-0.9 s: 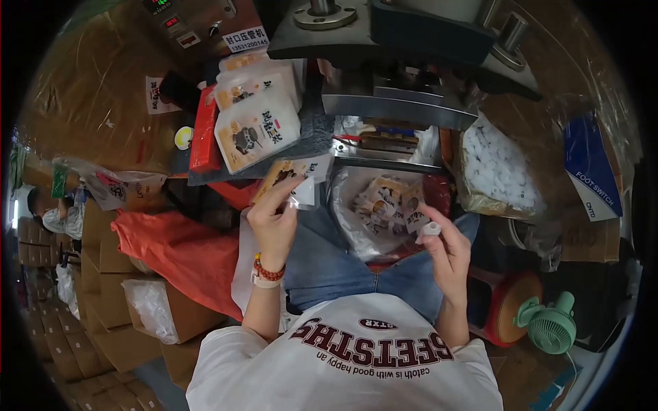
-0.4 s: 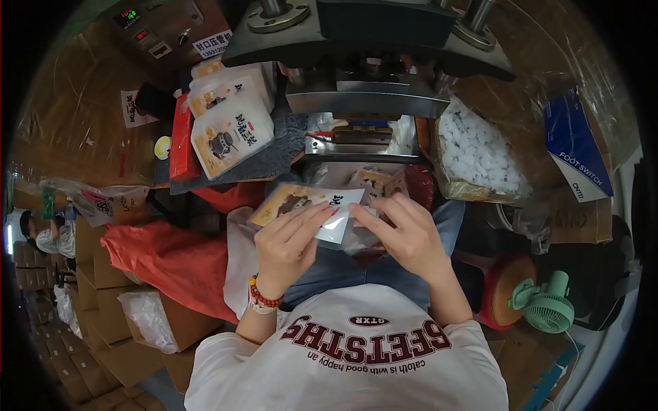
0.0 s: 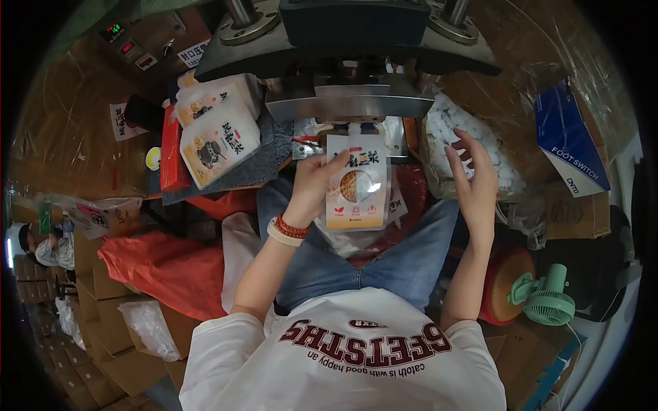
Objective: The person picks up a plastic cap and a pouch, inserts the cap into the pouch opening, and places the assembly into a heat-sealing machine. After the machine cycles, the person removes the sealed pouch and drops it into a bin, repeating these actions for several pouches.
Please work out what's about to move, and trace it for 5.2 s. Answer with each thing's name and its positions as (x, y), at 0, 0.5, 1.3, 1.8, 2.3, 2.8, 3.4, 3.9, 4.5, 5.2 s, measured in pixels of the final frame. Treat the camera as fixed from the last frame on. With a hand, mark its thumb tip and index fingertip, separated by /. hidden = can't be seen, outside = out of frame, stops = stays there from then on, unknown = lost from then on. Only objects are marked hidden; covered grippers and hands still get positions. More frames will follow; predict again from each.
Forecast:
printed plastic pouch: (356, 183) (353, 168) hidden hidden hidden hidden hidden hidden hidden hidden
printed plastic pouch: (220, 144) (216, 146) (305, 190) (352, 189) (351, 164) (351, 164) hidden hidden hidden hidden
printed plastic pouch: (210, 104) (210, 104) (210, 104) (210, 104) (219, 145) (291, 191) (351, 174) (352, 167) hidden hidden
white plastic spout cap: hidden hidden (360, 209) (350, 133) (349, 136) (347, 140) hidden hidden hidden hidden
white plastic spout cap: hidden hidden hidden hidden hidden (328, 207) (349, 128) hidden hidden hidden
left hand: (344, 154)/(351, 164) (264, 167)/(234, 144) (304, 216)/(322, 196) (343, 160)/(349, 167) (267, 163)/(238, 139) (284, 213)/(299, 195) (341, 148)/(347, 152) (296, 184)/(309, 186) (295, 261)/(269, 247) (294, 265)/(274, 251)
right hand: (443, 157)/(452, 133) (441, 159)/(443, 147) (363, 220)/(359, 200) (446, 150)/(449, 137) (444, 148)/(445, 135) (347, 227)/(337, 205) (433, 201)/(436, 187) (325, 257)/(318, 250) (266, 241)/(262, 230) (256, 249)/(263, 236)

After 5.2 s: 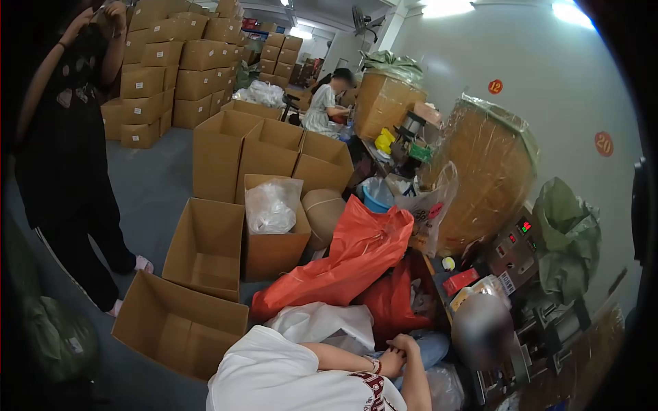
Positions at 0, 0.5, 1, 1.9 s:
left hand: (401, 372)/(408, 357) (450, 311)/(460, 293) (515, 239)/(525, 213) (407, 377)/(421, 365)
right hand: (386, 342)/(393, 346) (425, 312)/(427, 314) (483, 252)/(484, 249) (422, 383)/(418, 379)

